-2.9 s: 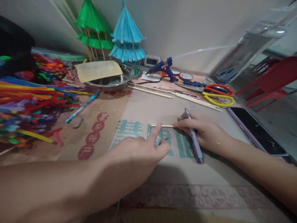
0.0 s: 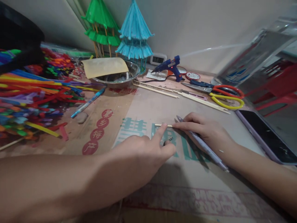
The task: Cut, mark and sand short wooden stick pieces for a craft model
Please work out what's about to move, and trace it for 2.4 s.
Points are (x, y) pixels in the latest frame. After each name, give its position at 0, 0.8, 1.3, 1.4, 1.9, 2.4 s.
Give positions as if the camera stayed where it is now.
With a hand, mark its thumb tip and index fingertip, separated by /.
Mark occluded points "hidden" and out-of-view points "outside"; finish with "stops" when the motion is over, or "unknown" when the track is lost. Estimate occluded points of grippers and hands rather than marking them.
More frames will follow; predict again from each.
purple pen: (202, 144) (204, 144) (204, 144) (204, 144) (202, 143) (238, 119)
left hand: (153, 153)/(161, 146) (154, 154)/(162, 146) (152, 155)/(160, 148) (152, 154)/(160, 147) (147, 153)/(159, 147) (143, 155)/(154, 150)
right hand: (184, 132)/(171, 128) (186, 133)/(171, 128) (186, 133)/(172, 128) (186, 132)/(172, 128) (184, 132)/(171, 128) (197, 114)/(200, 122)

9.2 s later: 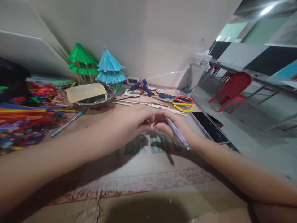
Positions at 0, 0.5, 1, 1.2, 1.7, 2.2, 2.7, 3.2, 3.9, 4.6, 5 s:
purple pen: (177, 133) (164, 130) (159, 132) (164, 132) (160, 132) (164, 129) (167, 128) (163, 122) (161, 131) (161, 133) (160, 134)
short wooden stick: (151, 128) (150, 130) (147, 130) (149, 129) (148, 128) (149, 129) (144, 128) (144, 128) (142, 132) stops
left hand: (149, 125)/(147, 126) (144, 130)/(144, 131) (143, 129)/(142, 131) (142, 129)/(142, 131) (140, 127)/(141, 132) (141, 128)/(142, 132) (135, 127)/(136, 125) (98, 124)/(94, 130) (125, 157)/(139, 147) (130, 157)/(139, 147) (130, 154)/(135, 149)
right hand: (153, 125)/(153, 121) (154, 127)/(151, 126) (154, 129)/(151, 129) (158, 131)/(154, 132) (155, 129)/(153, 130) (156, 126)/(155, 128) (153, 123)/(160, 122) (157, 122)/(156, 123) (154, 128)/(152, 130) (154, 130)/(149, 133) (153, 131)/(145, 133)

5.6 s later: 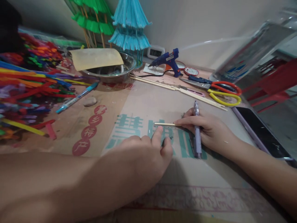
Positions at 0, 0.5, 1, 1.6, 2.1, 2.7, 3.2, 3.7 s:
left hand: (151, 154)/(165, 141) (155, 154)/(168, 139) (154, 155)/(172, 139) (155, 154)/(163, 140) (148, 153)/(163, 140) (146, 153)/(162, 141) stops

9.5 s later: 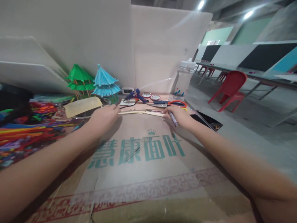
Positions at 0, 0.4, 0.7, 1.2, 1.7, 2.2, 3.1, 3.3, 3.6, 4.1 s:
purple pen: (173, 118) (169, 122) (170, 123) (160, 143) stops
short wooden stick: (158, 113) (158, 114) (156, 115) (138, 138) stops
left hand: (118, 115)/(118, 116) (125, 133)/(124, 134) (128, 147)/(129, 147) (120, 159)/(136, 151) (121, 163)/(134, 153) (125, 164)/(134, 155) (123, 167)/(134, 155) (121, 167)/(135, 155) (119, 169)/(133, 156) (123, 167)/(133, 157)
right hand: (164, 115)/(163, 115) (165, 118)/(164, 118) (162, 118)/(163, 120) (146, 136)/(146, 137) (147, 136)/(143, 138) stops

